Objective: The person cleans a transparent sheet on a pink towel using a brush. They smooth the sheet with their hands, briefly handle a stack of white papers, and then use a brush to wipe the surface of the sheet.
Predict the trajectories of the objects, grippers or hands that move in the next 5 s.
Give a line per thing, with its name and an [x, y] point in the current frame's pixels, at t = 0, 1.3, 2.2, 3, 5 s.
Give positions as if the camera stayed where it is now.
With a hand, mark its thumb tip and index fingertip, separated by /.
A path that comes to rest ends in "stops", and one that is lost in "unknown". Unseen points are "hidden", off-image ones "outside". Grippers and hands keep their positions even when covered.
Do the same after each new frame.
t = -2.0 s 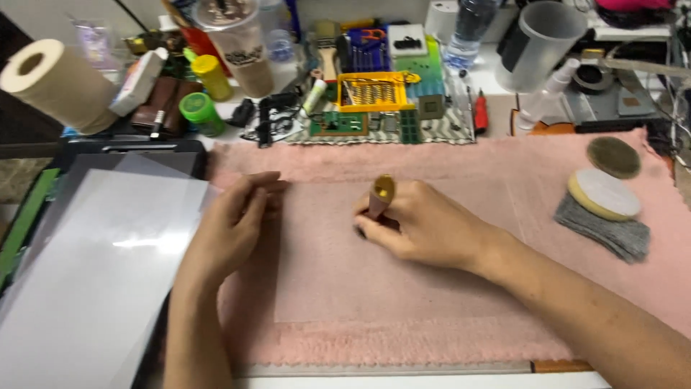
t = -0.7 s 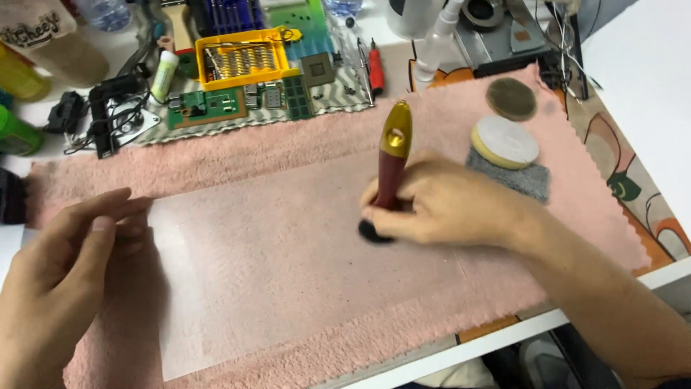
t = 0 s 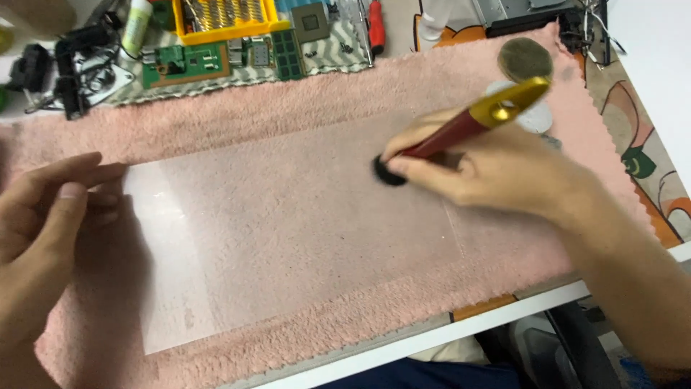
red and gold brush: [459, 130] [496, 220] [382, 249] [274, 251] [151, 237]
left hand: [74, 183]/[98, 161] [92, 186]/[103, 159] [91, 192]/[107, 161] [59, 187]/[98, 165] unknown
right hand: [404, 182]/[393, 185] [420, 246]/[410, 248] [324, 272]/[317, 263] [240, 292]/[242, 283] [111, 277]/[129, 278]

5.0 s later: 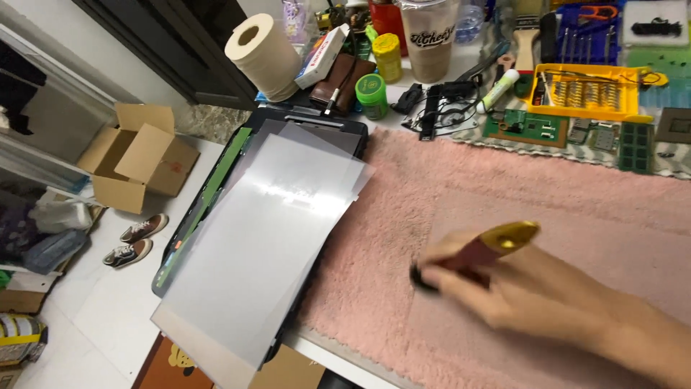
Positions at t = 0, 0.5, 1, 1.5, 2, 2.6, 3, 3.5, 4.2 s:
red and gold brush: [475, 255] [493, 205] [487, 212] [498, 179] [520, 186] [523, 220] [529, 249] [508, 302] outside
transparent plastic sheet: [561, 308] [561, 308] [561, 308] [561, 308] [561, 308] [561, 308] [561, 308] [623, 308] [614, 303]
right hand: [440, 269]/[434, 273] [454, 251]/[460, 264] [461, 236]/[472, 251] [455, 209]/[457, 219] [475, 207]/[475, 216] [491, 248]/[494, 254] [487, 259]/[499, 272] [486, 292]/[500, 294] outside

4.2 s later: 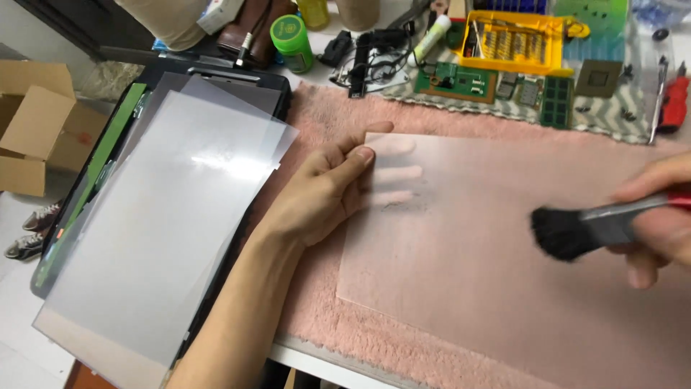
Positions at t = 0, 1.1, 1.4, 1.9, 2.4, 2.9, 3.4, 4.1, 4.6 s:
red and gold brush: [626, 219] [491, 155] [491, 179] [501, 226] [458, 268] [481, 331] [523, 281] [530, 237] [509, 180]
transparent plastic sheet: [518, 259] [504, 252] [505, 258] [493, 286] [499, 279] [509, 276] [505, 268] [479, 264] [465, 257]
right hand: [622, 214]/[599, 202] [457, 190]/[456, 197] [454, 215]/[456, 218] [462, 250]/[465, 250] [434, 294]/[437, 291] [452, 335]/[464, 341] [485, 313]/[486, 316] [488, 271]/[484, 272] [482, 210]/[473, 206]

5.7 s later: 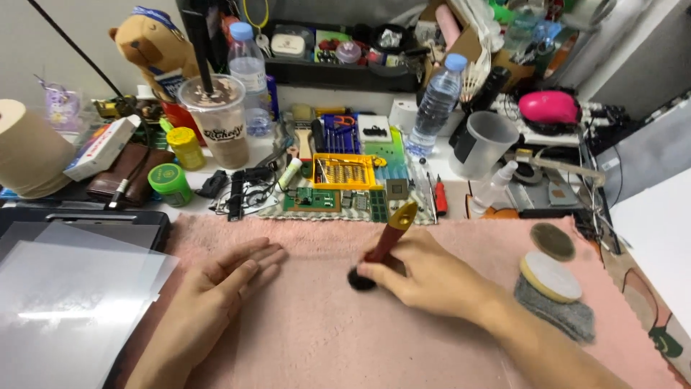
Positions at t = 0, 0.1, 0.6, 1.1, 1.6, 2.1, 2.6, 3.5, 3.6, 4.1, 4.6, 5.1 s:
red and gold brush: [383, 246] [396, 246] [408, 276] [423, 277] [404, 334] [417, 320] [413, 348] [449, 248] [441, 256] [437, 239] [450, 236] [458, 245]
transparent plastic sheet: [367, 330] [365, 326] [370, 349] [369, 328] [362, 324] [366, 326] [368, 326] [370, 331] [361, 334] stops
left hand: [253, 262]/[273, 244] [253, 263]/[266, 240] [251, 263]/[262, 246] [250, 269]/[257, 247] [240, 272]/[239, 244] [241, 271]/[236, 244] [246, 265]/[247, 247] [246, 258]/[259, 245] [247, 256]/[262, 244] [248, 256]/[259, 248] [240, 261]/[255, 247] [242, 261]/[250, 246]
right hand: [364, 265]/[366, 272] [369, 270]/[371, 279] [378, 293]/[374, 294] [392, 323]/[384, 324] [393, 356]/[382, 360] [406, 372]/[426, 388] [406, 371]/[409, 383] [406, 292]/[401, 297] [401, 284]/[396, 284] [403, 261]/[398, 270] [419, 252]/[410, 256] [431, 279]/[427, 289]

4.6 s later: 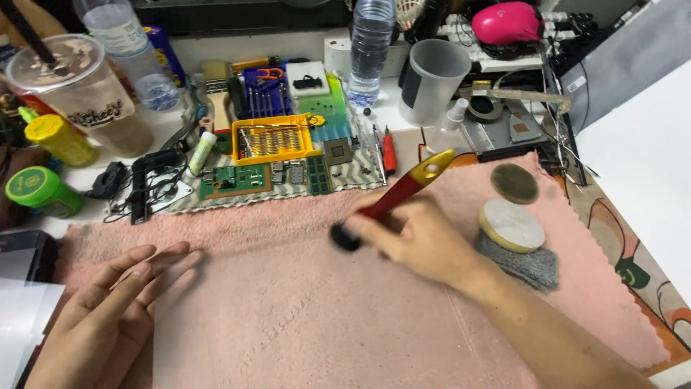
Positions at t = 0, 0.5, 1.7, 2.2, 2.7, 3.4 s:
red and gold brush: [392, 200] [400, 210] [405, 320] [430, 271] [417, 221] [431, 192]
right hand: [357, 225]/[350, 229] [371, 255]/[370, 265] [395, 343]/[394, 349] [408, 325]/[401, 331] [392, 282]/[386, 290] [393, 245]/[395, 255]

